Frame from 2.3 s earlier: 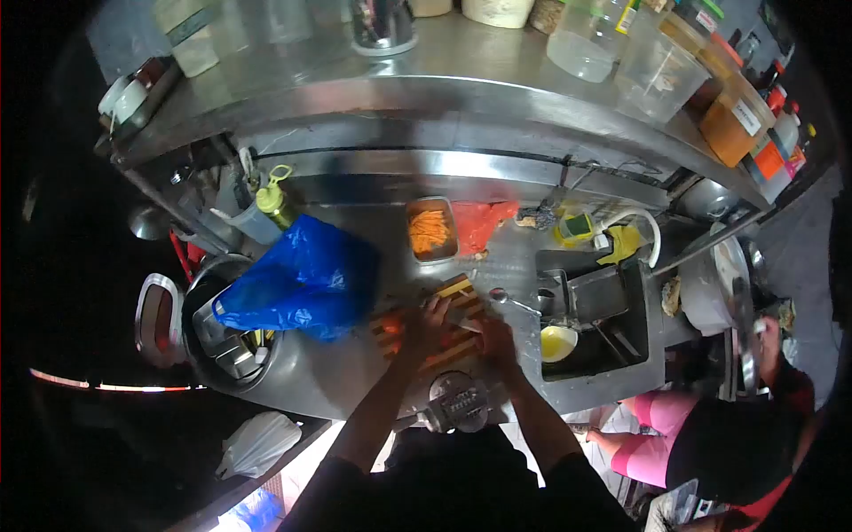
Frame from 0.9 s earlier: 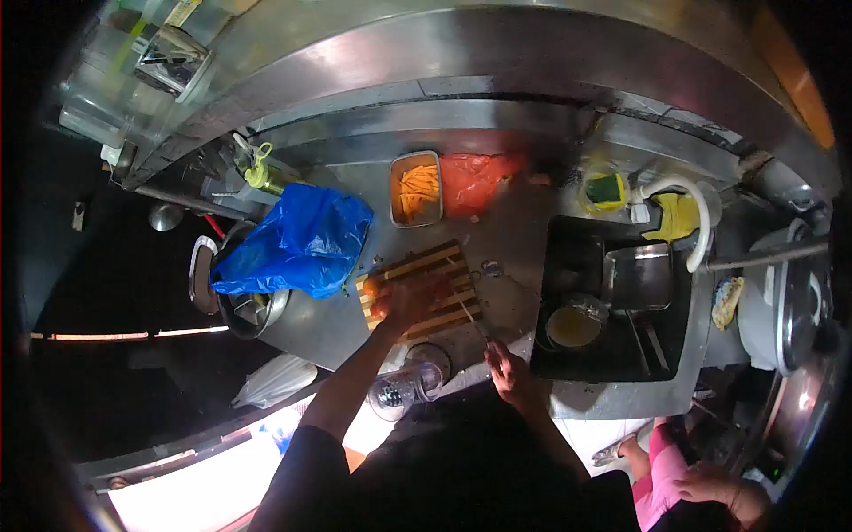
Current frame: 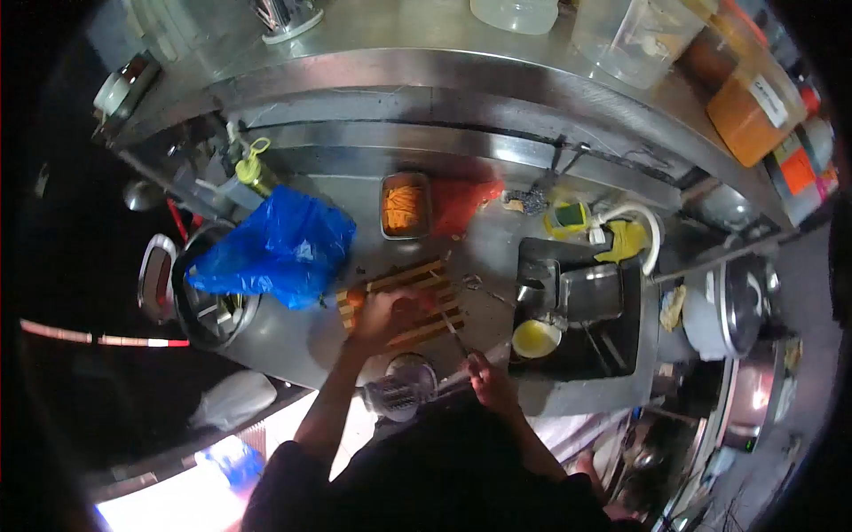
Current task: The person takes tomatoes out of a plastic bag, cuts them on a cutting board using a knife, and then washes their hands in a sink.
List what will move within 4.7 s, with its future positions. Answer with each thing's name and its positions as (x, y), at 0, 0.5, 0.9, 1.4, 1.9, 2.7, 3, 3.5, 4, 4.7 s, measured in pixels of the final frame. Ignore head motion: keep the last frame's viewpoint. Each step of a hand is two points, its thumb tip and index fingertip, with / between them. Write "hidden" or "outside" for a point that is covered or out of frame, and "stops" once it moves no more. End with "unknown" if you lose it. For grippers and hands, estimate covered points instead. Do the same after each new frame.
kitchen knife with a white handle: (458, 339) (458, 337) (485, 311) (487, 314) (476, 315) (468, 321) (475, 326) (469, 332) (473, 331) (478, 337)
red tomato: hidden (424, 301) (427, 306) (441, 307) (439, 307) (439, 307) (437, 306) (436, 307) (433, 288) (433, 288)
left hand: (421, 317)/(421, 298) (445, 348)/(435, 331) (434, 315)/(419, 295) (446, 314)/(437, 300) (448, 309)/(442, 299) (435, 307)/(430, 308) (435, 306)/(433, 307) (431, 309)/(428, 309) (432, 304)/(416, 302) (408, 313)/(391, 294)
right hand: (474, 379)/(468, 364) (485, 350)/(479, 343) (508, 331)/(502, 325) (508, 327)/(506, 333) (498, 325)/(497, 330) (491, 343)/(479, 321) (507, 353)/(491, 330) (501, 357)/(482, 334) (505, 358)/(489, 339) (506, 355)/(493, 340)

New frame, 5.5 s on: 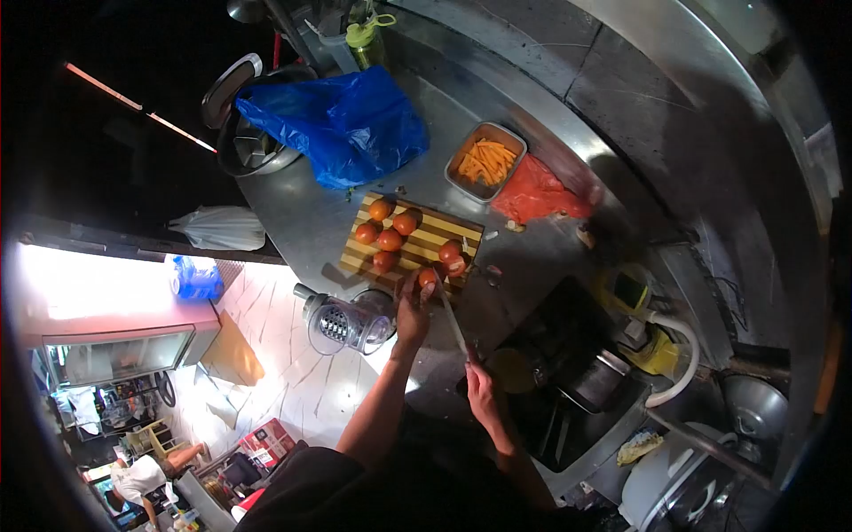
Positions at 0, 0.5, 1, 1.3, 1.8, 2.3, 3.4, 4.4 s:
kitchen knife with a white handle: (455, 329) (462, 331) (460, 327) (457, 331) (454, 329) (452, 321) (498, 375) (499, 367)
red tomato: (451, 255) (451, 255) (451, 255) (451, 255) (451, 255) (451, 255) (454, 228) (451, 226)
red tomato: (427, 278) (433, 273) (434, 278) (434, 279) (436, 283) (438, 281) (434, 223) (426, 218)
red tomato: (405, 223) (405, 223) (405, 223) (405, 223) (405, 223) (405, 223) (405, 223) (417, 243)
left hand: (434, 285)/(421, 272) (438, 283)/(422, 266) (428, 278)/(429, 268) (429, 280)/(429, 271) (429, 280)/(425, 282) (430, 282)/(429, 282) (466, 239)/(449, 214) (452, 251)/(452, 236)
right hand: (467, 369)/(465, 354) (473, 373)/(473, 360) (472, 369)/(473, 349) (468, 372)/(468, 350) (461, 374)/(465, 345) (458, 357)/(458, 333) (501, 417)/(505, 397) (502, 411)/(506, 393)

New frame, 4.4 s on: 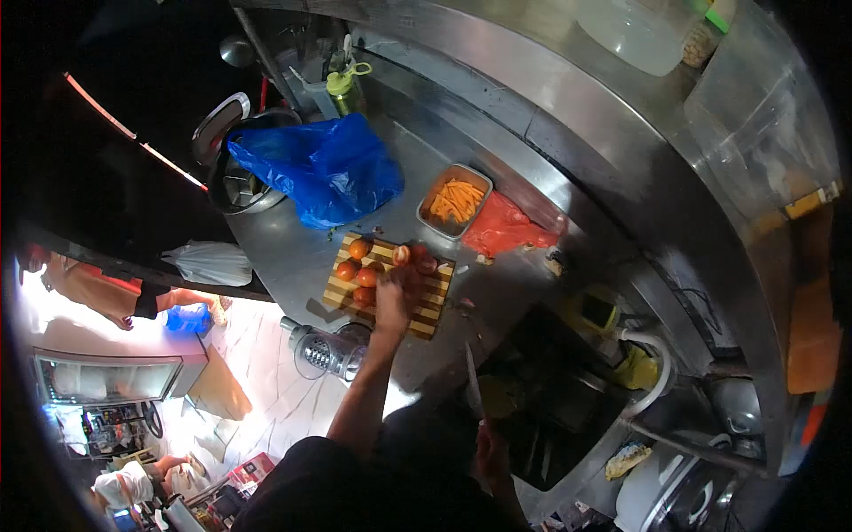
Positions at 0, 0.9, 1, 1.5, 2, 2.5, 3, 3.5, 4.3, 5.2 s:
kitchen knife with a white handle: (475, 391) (444, 357) (440, 355) (440, 358) (436, 345) (448, 367) (465, 390) (466, 388) (457, 375) (437, 356)
red tomato: (425, 262) (425, 262) (425, 262) (425, 262) (425, 262) (425, 262) (420, 256) (427, 239) stops
red tomato: (402, 254) (402, 254) (402, 254) (402, 254) (402, 254) (402, 254) (400, 254) (407, 236) stops
red tomato: (391, 278) (416, 309) (415, 309) (416, 311) (419, 311) (426, 303) (422, 278) (434, 283) stops
red tomato: (367, 277) (367, 277) (367, 277) (367, 277) (367, 277) (367, 277) (367, 277) (368, 276) (419, 320) (407, 321)
left hand: (423, 285)/(423, 271) (413, 309)/(412, 297) (412, 309)/(410, 297) (414, 310)/(412, 309) (412, 312)/(411, 310) (418, 305)/(415, 296) (429, 286)/(418, 270) (379, 283)/(359, 262) (421, 325)/(416, 310) (403, 315)/(402, 307)
right hand: (481, 432)/(484, 415) (450, 388)/(452, 365) (448, 389)/(449, 366) (452, 392)/(451, 368) (441, 372)/(438, 347) (456, 403)/(454, 376) (469, 427)/(470, 407) (474, 423)/(480, 405) (469, 407)/(468, 394) (447, 387)/(447, 365)

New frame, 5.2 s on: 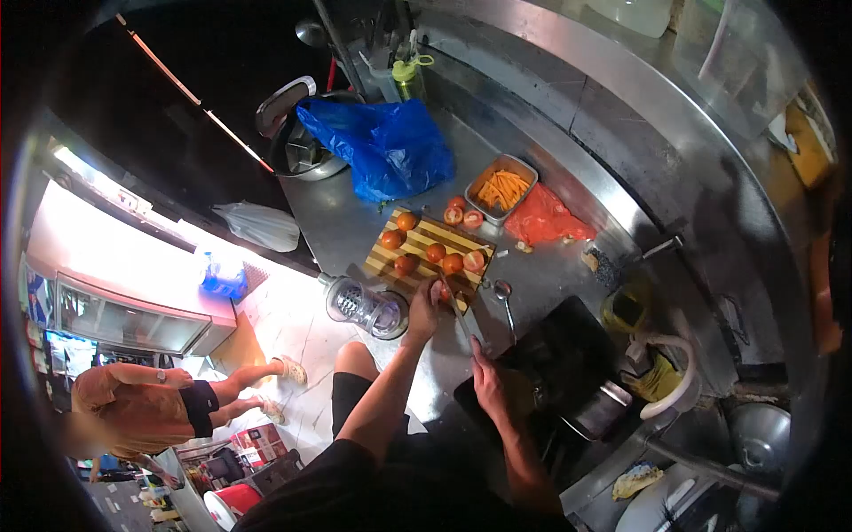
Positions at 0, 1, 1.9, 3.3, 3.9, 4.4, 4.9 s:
kitchen knife with a white handle: (466, 326) (455, 304) (473, 336) (461, 327) (482, 347) (482, 357) (480, 332)
red tomato: (405, 265) (405, 265) (405, 265) (405, 265) (405, 265) (411, 265) (422, 279)
left hand: (439, 283)/(439, 278) (440, 287)/(437, 289) (434, 280)/(436, 283) (426, 283)/(435, 282) (445, 298)/(440, 286) (430, 269)/(405, 248) (439, 304)/(426, 282)
right hand: (470, 361)/(474, 336) (470, 348)/(465, 312) (480, 380)/(481, 352) (466, 365)/(467, 339) (495, 384)/(495, 368) (493, 389)/(493, 371) (494, 355)/(490, 339)

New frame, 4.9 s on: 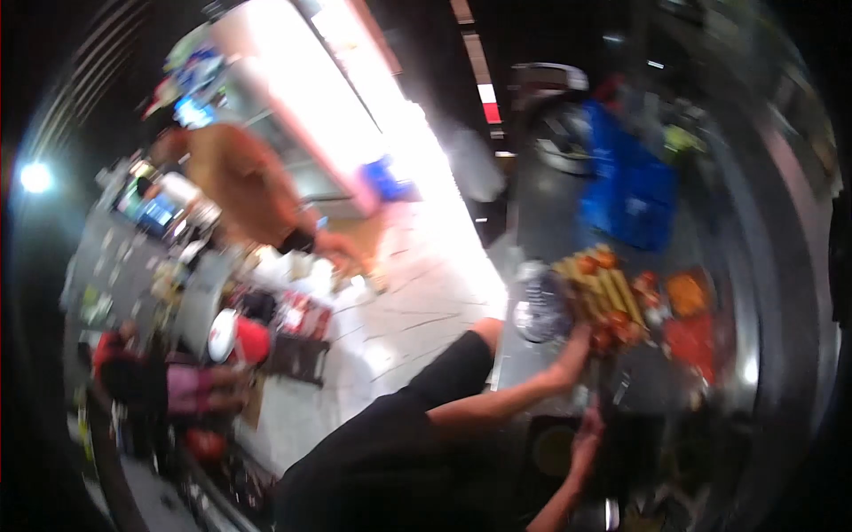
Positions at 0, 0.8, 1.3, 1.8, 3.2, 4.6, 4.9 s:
kitchen knife with a white handle: (594, 388) (590, 399) (601, 387) (594, 385) (595, 355) (578, 423) (593, 428)
red tomato: (591, 314) (589, 341) (593, 339) (589, 337) (593, 339) (601, 346) (601, 346)
left hand: (597, 346)/(601, 322) (596, 349)/(600, 335) (592, 340)/(598, 326) (589, 333)/(587, 328) (589, 336)/(586, 334) (596, 274)/(585, 253) (616, 266)/(612, 258)
right hand: (588, 414)/(595, 399) (579, 435)/(586, 423) (588, 419)/(598, 406) (582, 414)/(593, 398) (583, 393)/(598, 367) (556, 460)/(567, 448) (570, 462)/(585, 450)

